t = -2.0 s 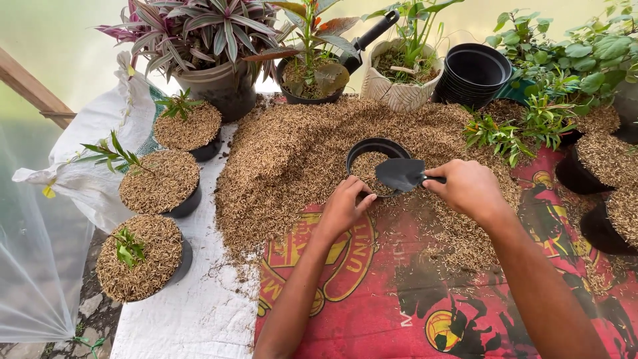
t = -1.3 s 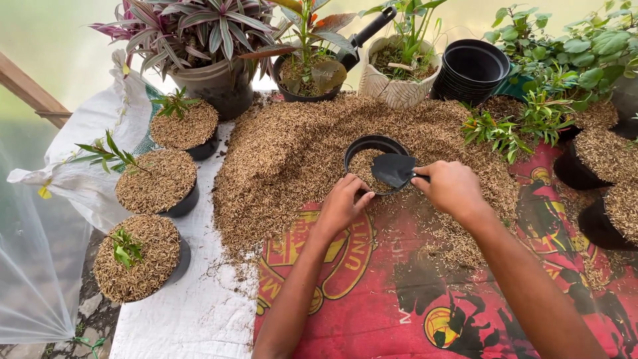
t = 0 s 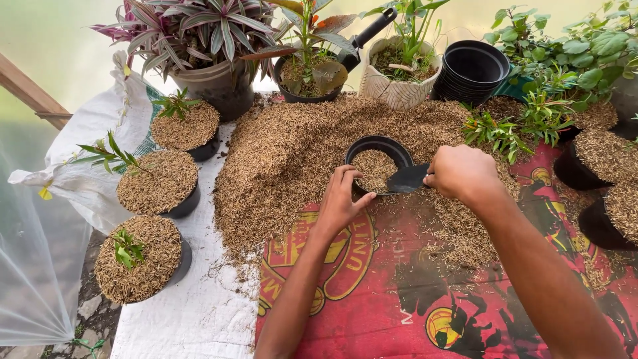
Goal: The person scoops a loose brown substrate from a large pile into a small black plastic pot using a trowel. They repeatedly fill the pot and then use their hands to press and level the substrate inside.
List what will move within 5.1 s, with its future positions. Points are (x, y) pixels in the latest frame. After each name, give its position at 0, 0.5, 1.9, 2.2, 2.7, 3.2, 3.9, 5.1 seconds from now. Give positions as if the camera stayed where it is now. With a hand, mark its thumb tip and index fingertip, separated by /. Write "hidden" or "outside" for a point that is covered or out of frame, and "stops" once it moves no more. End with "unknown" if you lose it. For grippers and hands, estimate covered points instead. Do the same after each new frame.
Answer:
dark gray hand trowel: (414, 177) (397, 180) (393, 176) (403, 172) (457, 192) (426, 203) (448, 183) (433, 196)
left hand: (374, 198)/(362, 178) (374, 196)/(356, 169) (374, 197)/(353, 168) (374, 198)/(353, 168) (374, 195)/(364, 174) (371, 195)/(369, 194) stops
right hand: (427, 180)/(429, 176) (410, 184)/(410, 179) (415, 183)/(414, 178) (418, 181)/(417, 178) (478, 212)/(475, 206) (437, 230)/(439, 218) (461, 211)/(466, 197) (440, 219)/(444, 209)

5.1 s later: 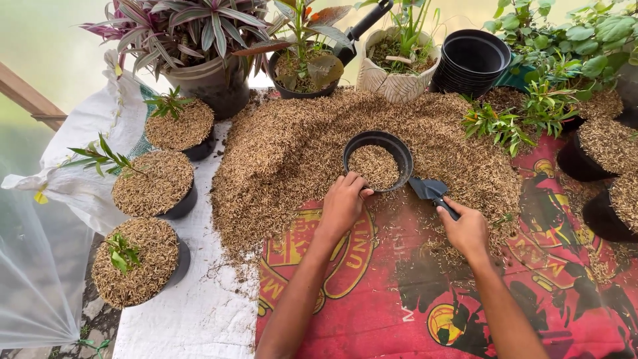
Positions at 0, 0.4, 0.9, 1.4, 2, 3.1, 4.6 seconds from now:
dark gray hand trowel: (433, 191) (450, 184) (421, 167) (405, 176) (391, 166) (410, 175) (434, 188)
left hand: (373, 193)/(367, 191) (373, 193)/(367, 190) (372, 193)/(365, 188) (372, 192)/(361, 180) (372, 190)/(356, 167) (372, 193)/(356, 172) (371, 193)/(366, 189)
right hand: (440, 215)/(444, 204) (465, 212)/(470, 198) (445, 189)/(441, 174) (430, 192)/(425, 178) (411, 186)/(406, 173) (423, 184)/(424, 175) (445, 215)/(449, 203)

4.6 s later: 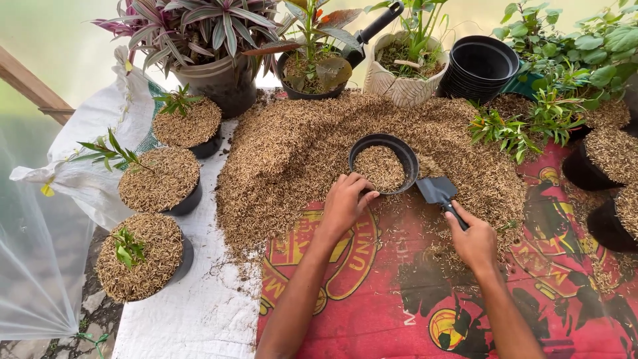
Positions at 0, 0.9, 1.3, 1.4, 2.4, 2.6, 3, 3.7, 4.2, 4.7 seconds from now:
dark gray hand trowel: (440, 192) (451, 202) (434, 195) (429, 189) (431, 178) (412, 168) (410, 174) (401, 173) (443, 170) (441, 198)
left hand: (376, 196)/(372, 192) (377, 197)/(374, 190) (377, 197)/(373, 193) (377, 196)/(373, 193) (379, 194)/(368, 177) (380, 194)/(364, 167) (380, 196)/(365, 168) (379, 196)/(362, 168) (380, 196)/(364, 171) (378, 196)/(374, 190)
right hand: (450, 220)/(454, 208) (469, 224)/(469, 215) (442, 219)/(445, 208) (432, 215)/(436, 204) (450, 197)/(446, 186) (430, 188)/(425, 177) (437, 189)/(431, 175) (422, 189)/(419, 176) (457, 198)/(458, 184) (456, 222)/(457, 212)

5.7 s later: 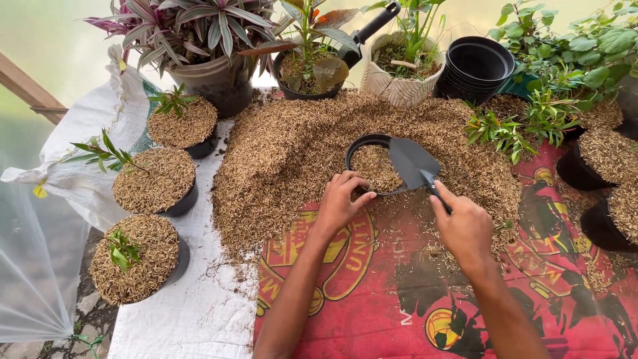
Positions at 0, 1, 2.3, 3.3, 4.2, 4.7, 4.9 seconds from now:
dark gray hand trowel: (419, 169) (450, 182) (424, 192) (416, 205) stops
left hand: (374, 196)/(369, 188) (375, 196)/(370, 188) (374, 185)/(375, 168) (370, 179)/(373, 173) (370, 180)/(370, 169) (371, 180)/(373, 166) (372, 180)/(372, 174)
right hand: (433, 200)/(435, 185) (466, 216)/(470, 202) (431, 200)/(432, 196) (386, 174)/(384, 166) (385, 174)/(381, 169) (385, 178)/(383, 176) (386, 178)/(384, 175)

